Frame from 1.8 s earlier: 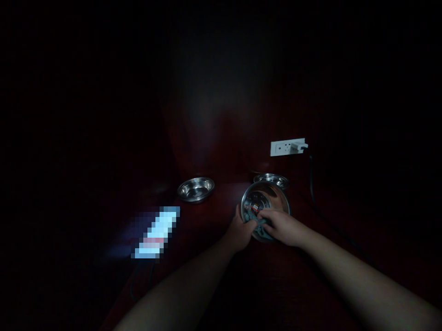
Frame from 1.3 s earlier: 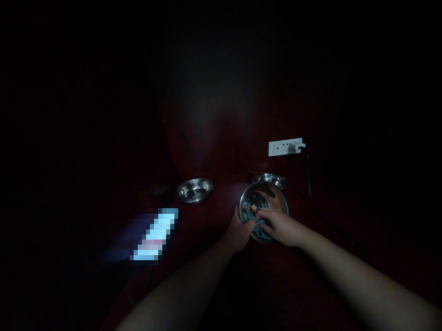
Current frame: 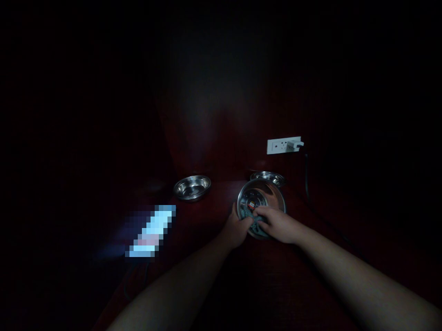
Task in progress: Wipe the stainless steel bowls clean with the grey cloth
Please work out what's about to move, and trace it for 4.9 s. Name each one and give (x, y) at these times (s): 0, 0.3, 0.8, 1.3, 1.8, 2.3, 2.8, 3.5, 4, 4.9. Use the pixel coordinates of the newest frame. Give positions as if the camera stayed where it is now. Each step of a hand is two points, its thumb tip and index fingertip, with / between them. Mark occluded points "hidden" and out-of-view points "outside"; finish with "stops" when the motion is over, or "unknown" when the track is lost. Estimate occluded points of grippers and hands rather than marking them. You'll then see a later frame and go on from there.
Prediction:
grey cloth: (253, 222) (253, 220) (254, 221) (253, 220) (253, 221) (253, 220) (254, 215) (253, 218) (254, 219) (253, 209)
right hand: (260, 223)/(254, 221) (259, 222)/(254, 221) (259, 222)/(254, 221) (259, 222)/(254, 221) (259, 223)/(254, 221) (259, 222)/(253, 221) (262, 219)/(257, 218) (260, 222)/(256, 221) (260, 222)/(256, 221) (261, 214)/(256, 212)

